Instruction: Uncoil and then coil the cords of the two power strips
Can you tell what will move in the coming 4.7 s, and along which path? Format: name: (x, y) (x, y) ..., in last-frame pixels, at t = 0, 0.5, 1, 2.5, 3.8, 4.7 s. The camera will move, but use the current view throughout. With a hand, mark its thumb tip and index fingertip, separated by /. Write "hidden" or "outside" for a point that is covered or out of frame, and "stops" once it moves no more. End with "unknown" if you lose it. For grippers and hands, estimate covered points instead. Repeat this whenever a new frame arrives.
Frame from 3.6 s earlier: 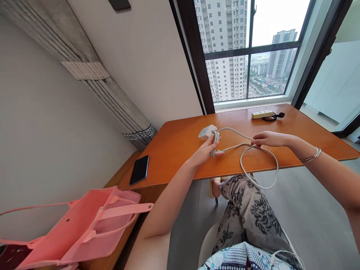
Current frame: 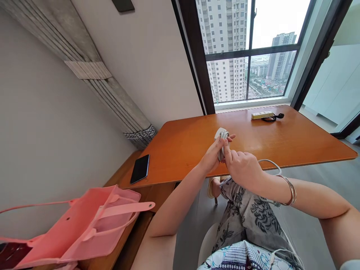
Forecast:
white power strip with white cord: (222, 136) (211, 131) (212, 141) (221, 137) (222, 146) (235, 153)
left hand: (224, 136)/(230, 142) (205, 127)/(209, 138) (208, 143)/(211, 153) (225, 136)/(235, 134) (231, 145)/(238, 145) (237, 189)/(242, 180)
right hand: (229, 160)/(221, 140) (224, 189)/(224, 204) (246, 163)/(255, 166) (219, 212)/(213, 191) (227, 168)/(225, 148) (237, 151)/(231, 162)

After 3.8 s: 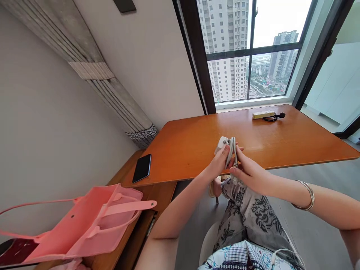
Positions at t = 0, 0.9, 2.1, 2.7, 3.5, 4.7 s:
white power strip with white cord: (223, 145) (236, 152) (254, 147) (254, 147) (264, 143) (253, 144)
left hand: (232, 144)/(239, 144) (238, 187)/(243, 179) (236, 155)/(238, 156) (234, 154)/(239, 155) (234, 150)/(234, 151) (243, 152)/(240, 150)
right hand: (228, 167)/(226, 147) (238, 150)/(232, 161) (248, 150)/(249, 150) (252, 146)/(253, 143) (265, 144)/(268, 142) (251, 144)/(245, 145)

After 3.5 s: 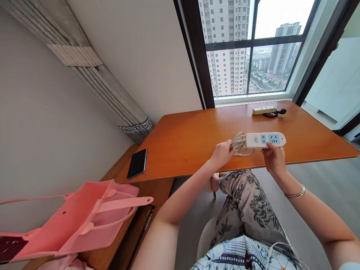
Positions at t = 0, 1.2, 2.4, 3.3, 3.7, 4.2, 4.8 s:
white power strip with white cord: (265, 140) (253, 142) (252, 141) (249, 141) (265, 127) (274, 128) (272, 129)
left hand: (233, 147)/(233, 148) (243, 150)/(240, 147) (235, 141)/(237, 151) (233, 138)/(236, 149) (247, 146)/(247, 147) (241, 148)/(240, 148) (242, 149)/(241, 149)
right hand: (266, 142)/(269, 140) (251, 142)/(245, 142) (253, 141)/(248, 143) (249, 141)/(248, 141) (266, 126)/(265, 126) (275, 125)/(276, 126) (272, 133)/(272, 129)

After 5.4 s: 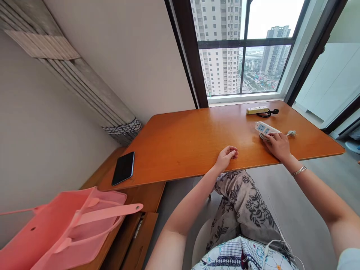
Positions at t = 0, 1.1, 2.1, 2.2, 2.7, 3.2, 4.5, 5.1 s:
white power strip with white cord: (268, 130) (278, 126) stops
left hand: (237, 151)/(236, 151) (238, 152)/(237, 151) (202, 138)/(202, 135) stops
right hand: (264, 140)/(265, 136) (253, 140)/(252, 137) (235, 140)/(234, 136) (235, 140)/(234, 136) (235, 140)/(234, 136) (235, 141)/(234, 136) (235, 141)/(233, 137) (276, 128)/(285, 119)

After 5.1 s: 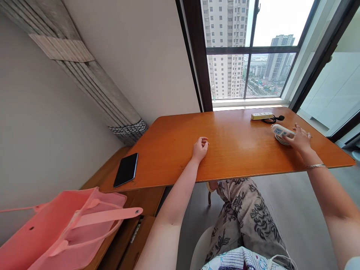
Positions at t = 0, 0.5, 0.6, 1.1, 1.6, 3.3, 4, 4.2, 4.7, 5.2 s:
white power strip with white cord: (284, 133) (294, 122) (286, 124) (246, 125) (259, 128) (308, 136) (307, 139) stops
left hand: (206, 143)/(207, 140) (207, 143)/(208, 141) (207, 143)/(208, 141) (222, 152)/(217, 139) (208, 139)/(209, 143) (177, 135)/(175, 131) (203, 148)/(204, 148) (202, 147)/(203, 148) (162, 126)/(162, 126) (181, 138)/(180, 131)
right hand: (282, 135)/(291, 126) (287, 126)/(290, 127) (280, 127)/(283, 128) (245, 129)/(244, 130) (258, 127)/(257, 131) unknown

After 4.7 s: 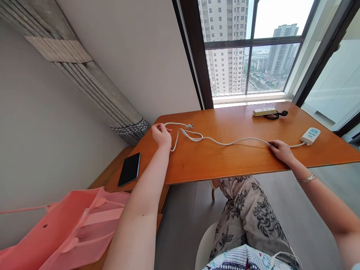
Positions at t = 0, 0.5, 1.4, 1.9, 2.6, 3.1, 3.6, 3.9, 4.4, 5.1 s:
left hand: (162, 124)/(162, 124) (182, 137)/(181, 129) (161, 130)/(162, 128) (187, 140)/(190, 128) (189, 140)/(187, 129) (213, 145)/(210, 146) (222, 148)/(219, 146) (221, 145)/(223, 143) (221, 146)/(225, 145) (221, 145)/(224, 146)
right hand: (269, 145)/(265, 144) (267, 145)/(265, 144) (268, 145)/(266, 145) (267, 146)/(266, 144) (267, 146)/(265, 144) (273, 144)/(268, 141) (272, 132)/(271, 132) (266, 126)/(270, 122) (263, 119)/(269, 116) (262, 117)/(263, 118)

